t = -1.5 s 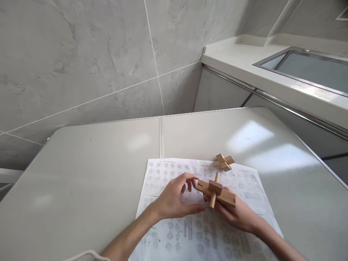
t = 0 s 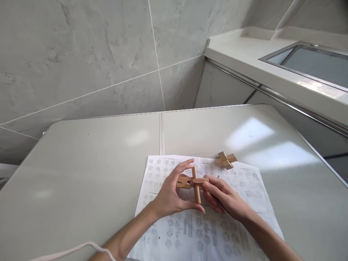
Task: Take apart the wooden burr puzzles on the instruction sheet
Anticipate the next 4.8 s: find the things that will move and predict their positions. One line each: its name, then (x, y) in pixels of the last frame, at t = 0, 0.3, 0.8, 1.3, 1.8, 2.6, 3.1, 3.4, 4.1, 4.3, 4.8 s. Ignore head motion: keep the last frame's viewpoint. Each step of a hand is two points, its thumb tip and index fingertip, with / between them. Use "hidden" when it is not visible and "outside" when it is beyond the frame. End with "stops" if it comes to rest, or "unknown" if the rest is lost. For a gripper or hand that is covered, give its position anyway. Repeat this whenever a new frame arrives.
flat wooden slat with side notch: (199, 181) (197, 186) (173, 166) (164, 158) (164, 157) (159, 163) stops
flat wooden slat with side notch: (192, 183) (193, 178) (199, 167) (198, 169) (195, 175) (192, 182) stops
flat wooden slat with closed slot: (196, 186) (196, 180) (203, 168) (201, 171) (198, 177) (196, 186) (199, 190) (206, 192) (207, 195) (207, 195) (211, 193)
left hand: (205, 216)/(195, 166) (203, 207)/(202, 185) (178, 165)/(180, 163) (166, 155)/(166, 163) (164, 155)/(163, 154) (185, 176)/(184, 173) (187, 178)/(186, 175) stops
right hand: (202, 182)/(208, 196) (202, 181)/(208, 195) (209, 169)/(214, 184) (207, 171)/(212, 185) (205, 178)/(212, 192) (207, 193)/(194, 184) (208, 196)/(200, 189) (207, 193)/(205, 189) (207, 195)/(202, 190) (207, 198)/(202, 193) (208, 192)/(203, 194)

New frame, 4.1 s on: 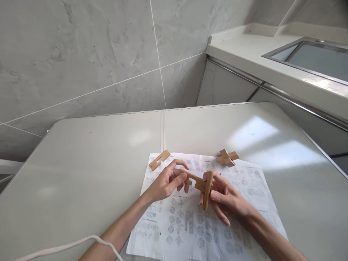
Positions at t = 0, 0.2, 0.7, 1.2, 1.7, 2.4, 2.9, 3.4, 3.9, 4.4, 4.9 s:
flat wooden slat with side notch: (192, 179) (192, 178) (193, 178) (190, 168) (187, 168) (189, 170) (190, 171) (192, 175) (191, 168) (183, 165) (176, 164)
flat wooden slat with closed slot: (208, 191) (208, 191) (211, 189) (210, 184) (207, 180) (205, 177) (203, 176) (197, 178) (193, 172) (186, 168) (184, 168)
left hand: (187, 174)/(187, 172) (187, 175)/(188, 173) (186, 174)/(187, 173) (182, 165)/(183, 168) (184, 168)/(183, 171) (189, 173)/(184, 181) (190, 174)/(187, 175) (202, 193)/(200, 165) (188, 176)/(197, 162) (183, 172)/(190, 159) (176, 174)/(187, 161)
right hand: (208, 191)/(203, 187) (208, 193)/(202, 189) (209, 188)/(203, 190) (209, 181)/(206, 185) (205, 175)/(206, 167) (203, 175)/(205, 163) (204, 173)/(205, 160) (202, 176)/(200, 164) (204, 177)/(198, 164) (205, 177)/(199, 166) (205, 177)/(199, 168)

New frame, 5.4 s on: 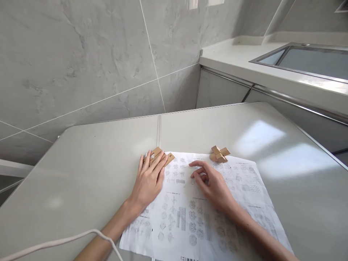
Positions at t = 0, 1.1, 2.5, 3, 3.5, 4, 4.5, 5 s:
flat wooden slat with side notch: (160, 159) (152, 160) stops
notched wooden block marked 2: (216, 152) (216, 152) (181, 198) (179, 188) (178, 189) (192, 193) (186, 180) (187, 181)
notched wooden block marked 3: (221, 154) (221, 154) (176, 196) (177, 188) (179, 192) (167, 180) (173, 179) (179, 182)
notched wooden block marked 1: (220, 157) (220, 157) (177, 202) (178, 197) (177, 198) (162, 185) (174, 184) (179, 189)
left hand: (163, 169)/(170, 155) (178, 197)/(190, 196) (179, 238)/(183, 188) (184, 212)/(181, 184) (179, 208)/(182, 192) (160, 183)/(172, 184) (178, 195)/(175, 176) (187, 205)/(179, 176)
right hand: (196, 175)/(191, 167) (218, 150)/(206, 160) (182, 205)/(184, 219) (181, 194)/(182, 201) (182, 202)/(178, 181) (191, 197)/(191, 176) (184, 187)/(187, 171) (188, 187)/(185, 178)

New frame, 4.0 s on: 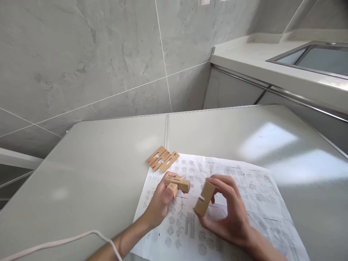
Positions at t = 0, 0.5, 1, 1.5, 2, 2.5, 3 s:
notched wooden block marked 2: (204, 199) (196, 183) (197, 184) (198, 184) (199, 185) (199, 185) (191, 189)
notched wooden block marked 3: (177, 183) (183, 181) (188, 185) (197, 192) (212, 170) (212, 181) (196, 188)
notched wooden block marked 1: (172, 188) (183, 187) (189, 192) (190, 193) (184, 185) (188, 189) (186, 192)
left hand: (172, 186)/(182, 187) (191, 200)/(184, 178) (199, 211)/(189, 179) (200, 216)/(191, 182) (191, 198)/(184, 173) (193, 203)/(188, 178) (197, 207)/(192, 173)
right hand: (203, 203)/(206, 180) (193, 190)/(197, 174) (199, 191)/(195, 182) (207, 192)/(201, 194) (214, 172)/(219, 175) (210, 180)/(213, 181) (202, 189)/(198, 189)

